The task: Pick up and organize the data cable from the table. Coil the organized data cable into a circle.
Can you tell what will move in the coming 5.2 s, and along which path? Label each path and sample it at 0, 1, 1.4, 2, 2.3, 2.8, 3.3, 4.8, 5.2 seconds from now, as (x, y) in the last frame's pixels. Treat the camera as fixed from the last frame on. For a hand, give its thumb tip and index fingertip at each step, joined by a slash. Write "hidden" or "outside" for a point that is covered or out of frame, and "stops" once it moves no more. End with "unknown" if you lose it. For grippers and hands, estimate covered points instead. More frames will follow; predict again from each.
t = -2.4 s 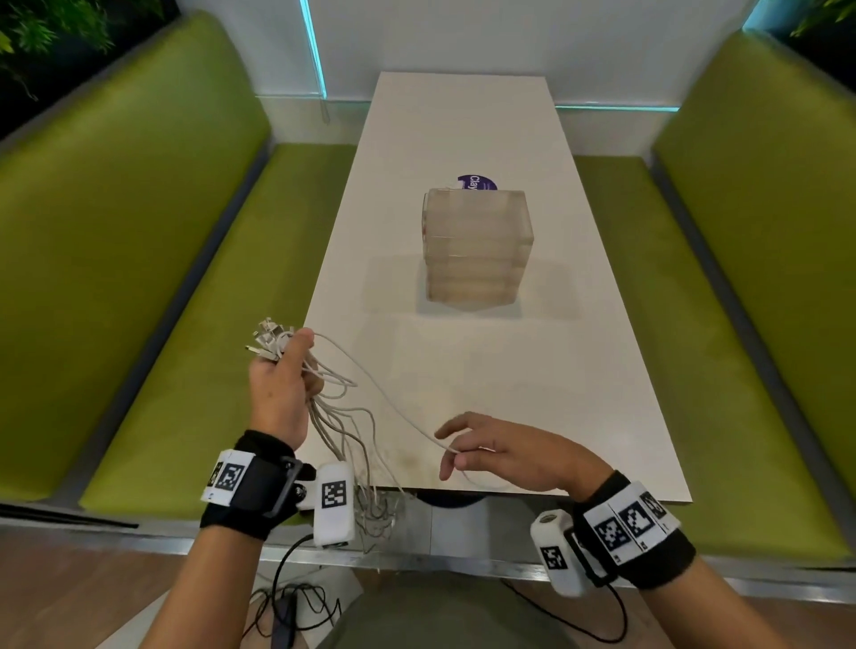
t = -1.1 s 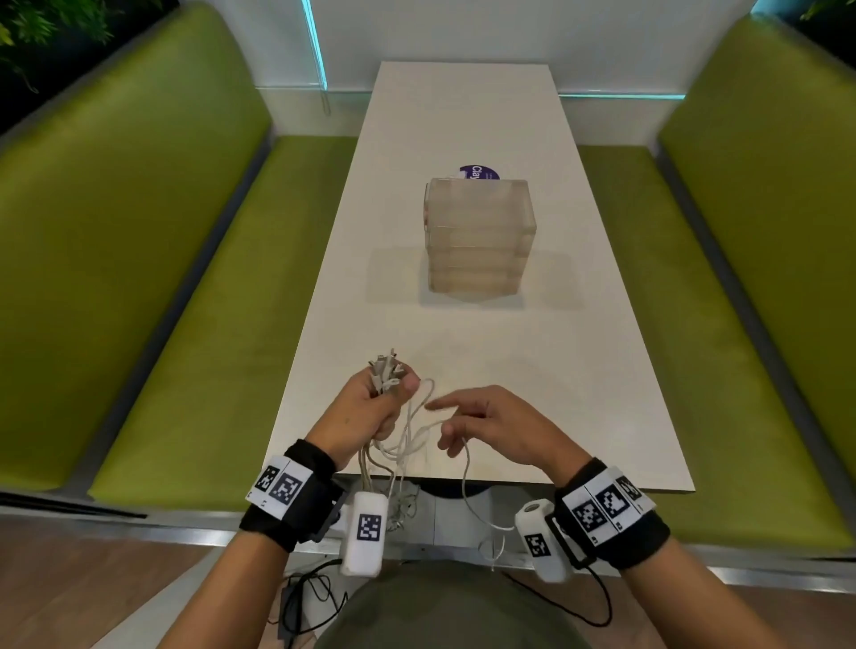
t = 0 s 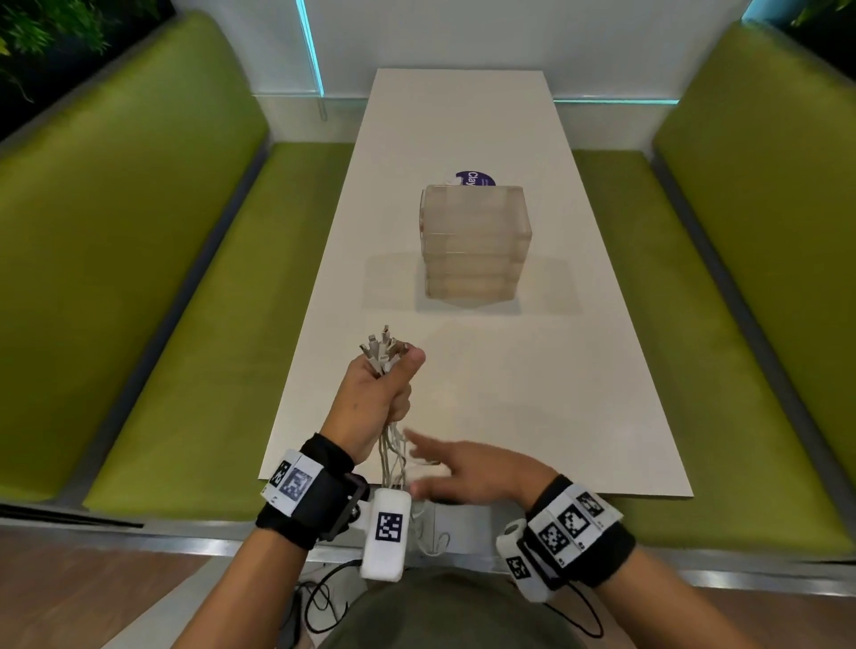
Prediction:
bundle of white data cables: (389, 401) (439, 379) (444, 357) (453, 318) (437, 320) (436, 345) (457, 303) (455, 322) (474, 287)
left hand: (419, 353)/(413, 365) (462, 365)/(415, 280) (462, 360)/(395, 277) (456, 260)/(486, 298) (457, 224)/(459, 265) (464, 244)/(476, 287) (454, 236)/(494, 255) (461, 237)/(471, 254) (440, 220)/(480, 233)
right hand: (405, 489)/(403, 424) (441, 358)/(435, 340) (431, 320)/(426, 314) (455, 230)/(435, 235) (458, 218)/(536, 116) (481, 257)/(490, 282) (495, 212)/(513, 231) (439, 321)/(430, 342) (460, 283)/(449, 312)

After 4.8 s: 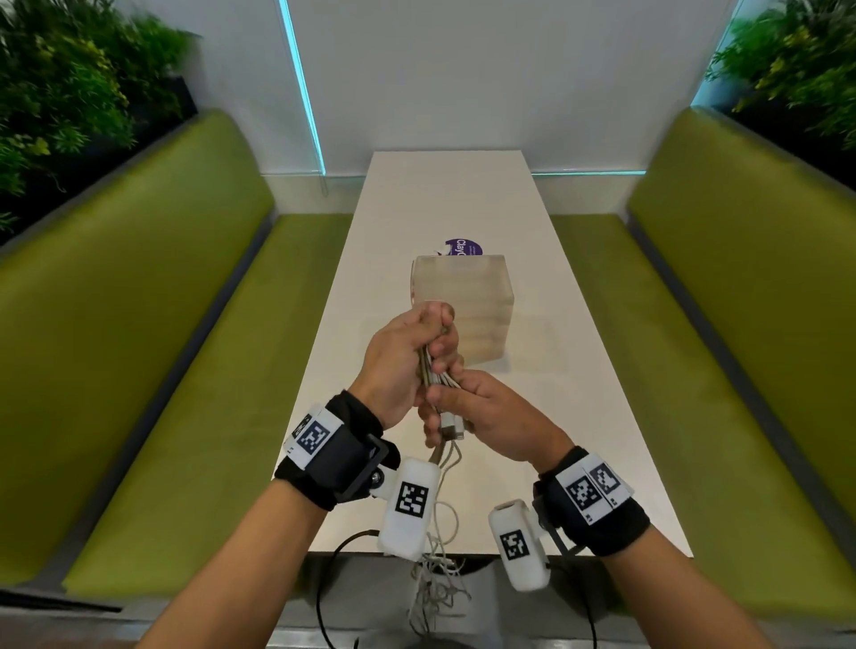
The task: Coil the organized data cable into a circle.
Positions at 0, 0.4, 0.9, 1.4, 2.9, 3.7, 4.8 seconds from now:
bundle of white data cables: (439, 388) (455, 356) (486, 330) (502, 304) (430, 461) (444, 371) (438, 345)
left hand: (442, 311)/(450, 327) (421, 300)/(459, 306) (476, 388)/(462, 420) (477, 369)/(480, 423) (483, 401)/(462, 455) (451, 383)/(458, 416) (409, 335)/(449, 355)
right hand: (424, 388)/(416, 407) (442, 352)/(433, 378) (471, 317)/(460, 336) (488, 282)/(473, 307) (478, 420)/(457, 430) (475, 365)/(484, 363) (455, 348)/(467, 360)

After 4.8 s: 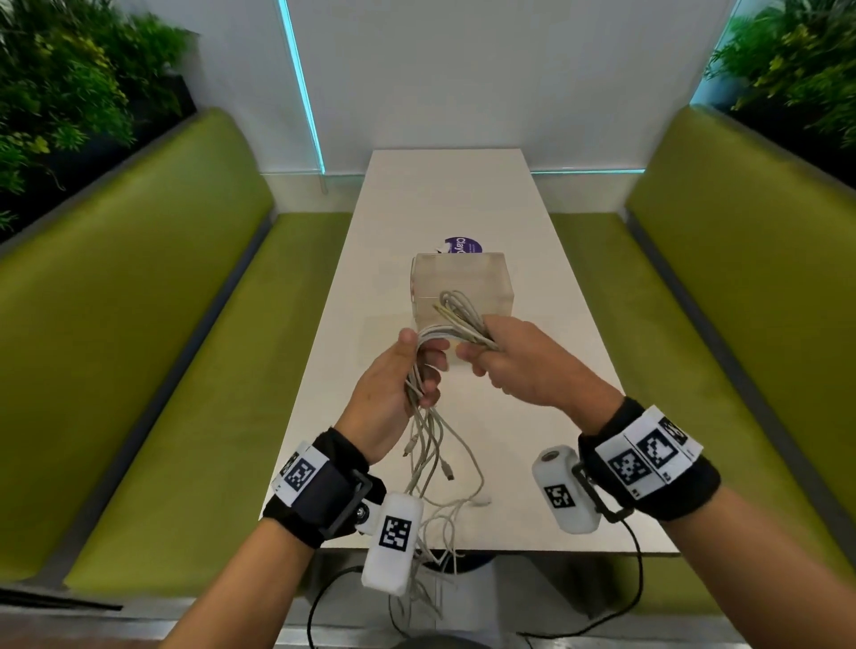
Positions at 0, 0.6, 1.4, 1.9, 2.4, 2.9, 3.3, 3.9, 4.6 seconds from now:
bundle of white data cables: (439, 341) (446, 343) (430, 344) (424, 366) (442, 367) (483, 309) (478, 315) (497, 306) (453, 409)
left hand: (410, 331)/(449, 350) (443, 381)/(464, 377) (400, 323)/(425, 317) (449, 333)/(439, 313) (451, 319)/(448, 325) (467, 375)/(480, 397) (450, 384)/(491, 380) (455, 392)/(458, 421) (376, 325)/(493, 406)
right hand: (456, 344)/(468, 356) (463, 331)/(477, 337) (410, 371)/(422, 357) (408, 396)/(408, 384) (423, 388)/(408, 371) (453, 305)/(446, 321) (450, 323)/(447, 336) (463, 326)/(472, 347) (481, 388)/(467, 386)

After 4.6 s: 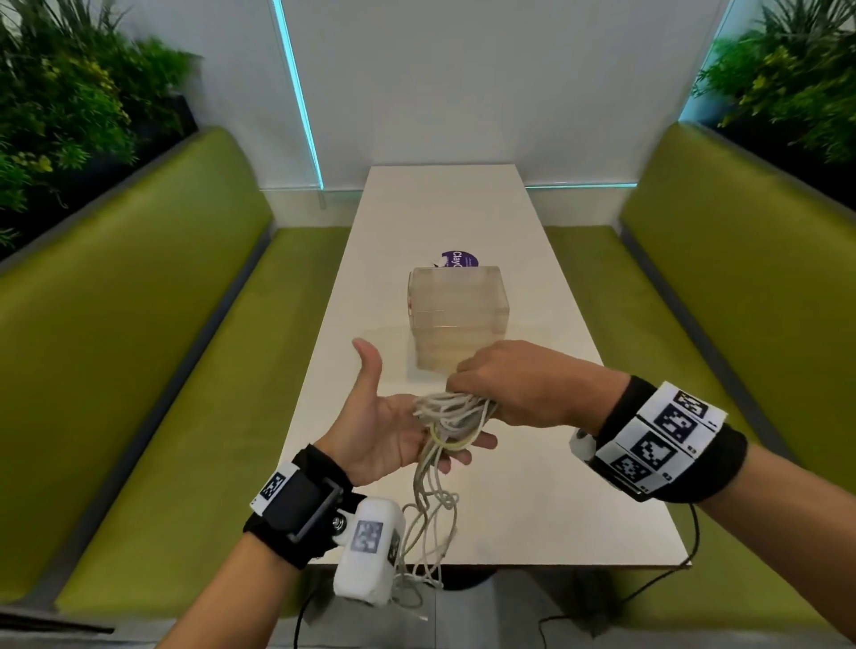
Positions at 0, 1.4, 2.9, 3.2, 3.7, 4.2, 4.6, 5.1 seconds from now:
bundle of white data cables: (449, 422) (467, 333) (412, 381) (413, 390) (442, 345) (494, 298) (457, 374) (459, 388)
left hand: (373, 339)/(489, 419) (433, 384)/(445, 409) (435, 357)/(421, 342) (428, 351)/(413, 346) (463, 410)/(440, 366) (441, 394)/(433, 431) (440, 396)/(453, 429) (442, 414)/(463, 432)
right hand: (477, 400)/(463, 399) (484, 351)/(497, 353) (402, 424)/(398, 409) (389, 430)/(397, 423) (416, 371)/(419, 380) (461, 311)/(468, 328) (463, 428)/(467, 410) (460, 430)/(463, 412)

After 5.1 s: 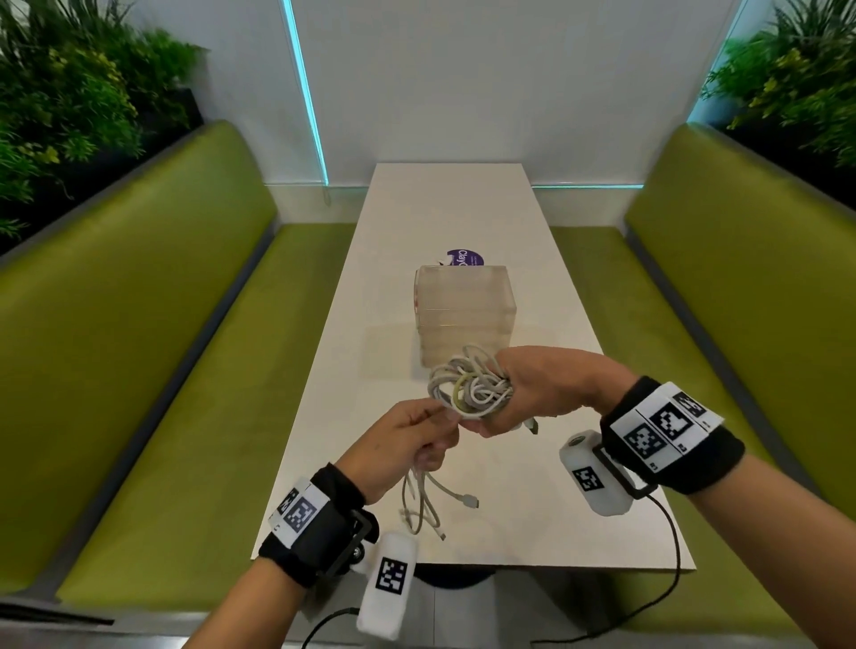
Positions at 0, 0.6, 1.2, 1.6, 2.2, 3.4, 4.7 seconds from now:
bundle of white data cables: (468, 388) (462, 443) (470, 386) (476, 335) (439, 368) (435, 384) (464, 383)
left hand: (451, 414)/(472, 432) (487, 465)/(485, 469) (465, 405)/(473, 427) (433, 394)/(443, 412) (398, 351)/(427, 349) (460, 360)/(451, 343) (464, 415)/(459, 414)
right hand: (469, 430)/(472, 412) (489, 477)/(481, 456) (490, 418)/(495, 412) (482, 373)/(494, 368) (411, 399)/(415, 392) (413, 432)/(407, 414) (457, 441)/(462, 424)

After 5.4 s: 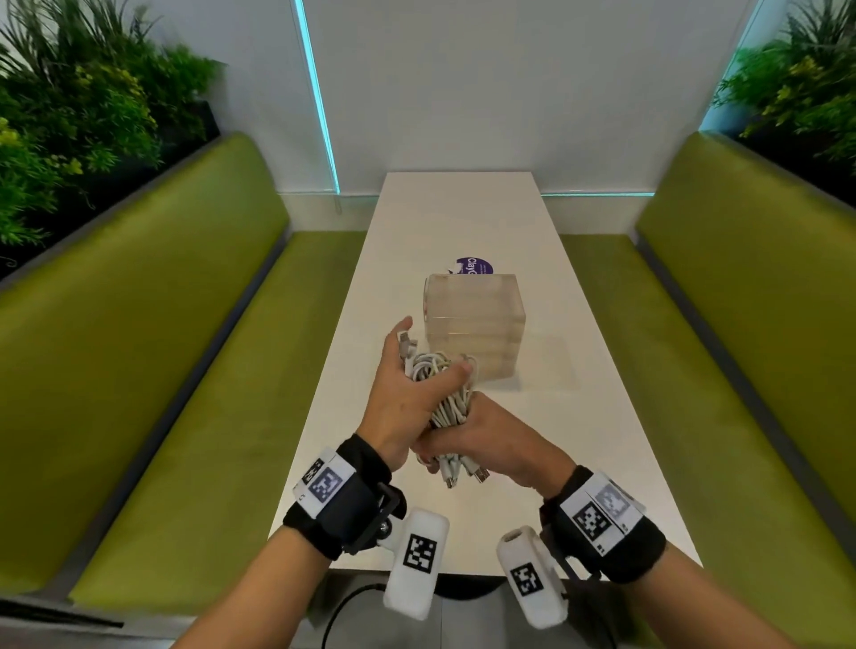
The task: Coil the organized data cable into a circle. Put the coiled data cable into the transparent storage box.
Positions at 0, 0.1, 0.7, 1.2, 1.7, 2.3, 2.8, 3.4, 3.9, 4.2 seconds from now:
bundle of white data cables: (444, 399) (440, 399) (426, 399) (369, 399) (390, 420) (399, 453) (403, 458) (408, 444) (412, 452) (414, 454)
transparent storage box with drawers: (475, 324) (475, 324) (475, 324) (473, 315) (463, 364) (471, 388) stops
clear drawer with yellow handle: hidden hidden hidden hidden (451, 421) (471, 452) (471, 453) (470, 453) (471, 457) (470, 478)
left hand: (468, 368)/(423, 319) (455, 361)/(444, 332) (443, 362)/(432, 346) (383, 366)/(381, 360) (417, 384)/(424, 374) (427, 421)/(441, 398) (427, 418)/(421, 398) (431, 424)/(445, 400) stops
right hand: (418, 446)/(421, 445) (412, 439)/(412, 441) (405, 430)/(402, 431) (432, 339)/(443, 306) (490, 395)/(485, 361) (472, 485)/(464, 468) (428, 443)/(431, 445) (489, 417)/(484, 397) (477, 480)/(468, 465) (475, 523)/(469, 513)

